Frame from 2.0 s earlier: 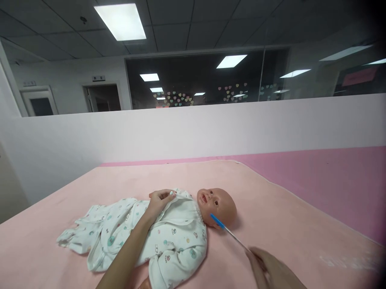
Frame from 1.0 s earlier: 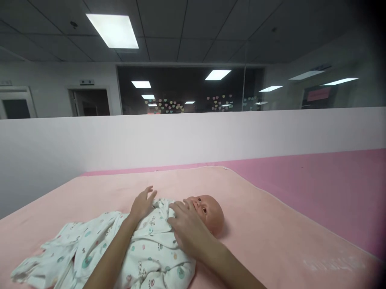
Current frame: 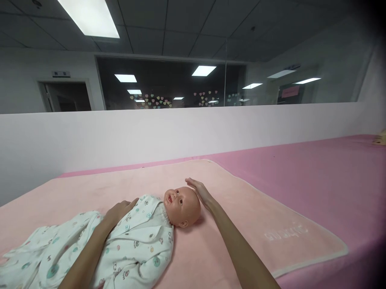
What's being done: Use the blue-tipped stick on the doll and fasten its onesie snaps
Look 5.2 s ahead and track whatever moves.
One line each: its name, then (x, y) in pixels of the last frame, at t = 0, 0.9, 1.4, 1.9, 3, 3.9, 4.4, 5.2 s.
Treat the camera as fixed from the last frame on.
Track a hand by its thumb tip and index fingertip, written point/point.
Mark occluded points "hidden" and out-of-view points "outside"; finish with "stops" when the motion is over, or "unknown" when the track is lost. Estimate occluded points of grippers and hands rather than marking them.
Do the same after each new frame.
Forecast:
blue-tipped stick: hidden hidden hidden hidden (158, 190) (169, 181) (182, 205) (206, 248)
white patterned doll onesie: (109, 249) (109, 249) (109, 249) (108, 243) (109, 243) (103, 247) (102, 247) (100, 246)
left hand: (138, 202)/(133, 215) (138, 199)/(134, 212) (137, 199)/(134, 212) (153, 211)/(154, 209) (145, 207)/(147, 211) (148, 211)/(150, 194) (152, 215)/(154, 209) (151, 216)/(154, 210)
right hand: (188, 179)/(183, 181) (184, 184)/(179, 185) (185, 183)/(181, 188) (162, 211)/(163, 217) (166, 183)/(162, 180) (186, 179)/(186, 177) unknown

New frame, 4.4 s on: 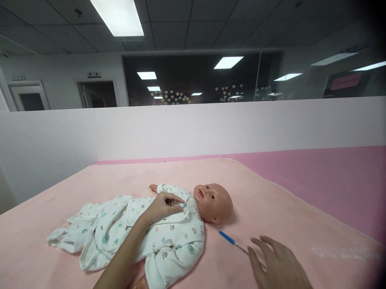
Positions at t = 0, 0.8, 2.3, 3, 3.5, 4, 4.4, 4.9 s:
blue-tipped stick: (218, 203) (244, 251) stops
left hand: (184, 209)/(185, 204) (184, 210)/(184, 204) (180, 209)/(184, 205) (181, 206)/(182, 206) (180, 204)/(178, 197) (167, 223)/(172, 208) (165, 216)/(167, 210) (165, 210)/(169, 212)

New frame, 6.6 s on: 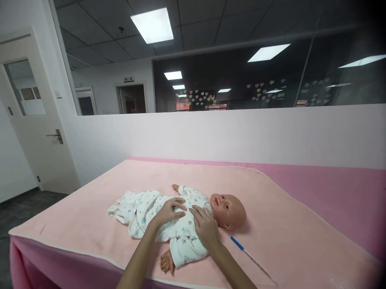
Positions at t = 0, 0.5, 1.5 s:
left hand: (186, 213)/(188, 210) (171, 218)/(172, 211) (171, 214)/(173, 213)
right hand: (198, 215)/(189, 209) (175, 212)/(174, 213) (177, 211)/(177, 214)

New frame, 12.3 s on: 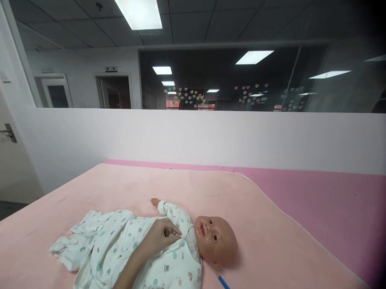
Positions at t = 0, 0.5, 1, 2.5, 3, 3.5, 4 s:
blue-tipped stick: (226, 286) outside (216, 275) hidden outside outside outside
white patterned doll onesie: (140, 250) (138, 254) (137, 256) stops
left hand: (181, 232)/(182, 234) (179, 263)/(182, 247) (175, 232)/(168, 245) (167, 247)/(172, 240) (183, 246)/(187, 240) (181, 245)/(182, 244) (176, 240)/(177, 244)

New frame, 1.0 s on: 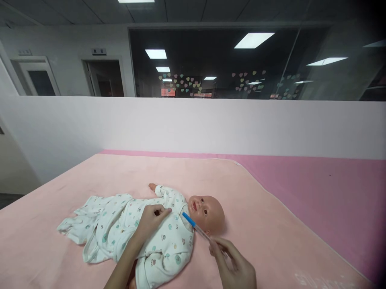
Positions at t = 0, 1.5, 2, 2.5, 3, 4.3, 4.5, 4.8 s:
blue-tipped stick: (203, 233) (173, 236) (201, 254) (213, 262) (205, 263) stops
left hand: (171, 208)/(164, 219) (163, 220)/(168, 216) (177, 219)/(181, 214) (176, 218)/(177, 218) (171, 215)/(173, 218) (175, 216)/(177, 215) (174, 217)/(176, 216) (161, 221)/(161, 217)
right hand: (211, 244)/(210, 243) (213, 203)/(204, 220) unknown

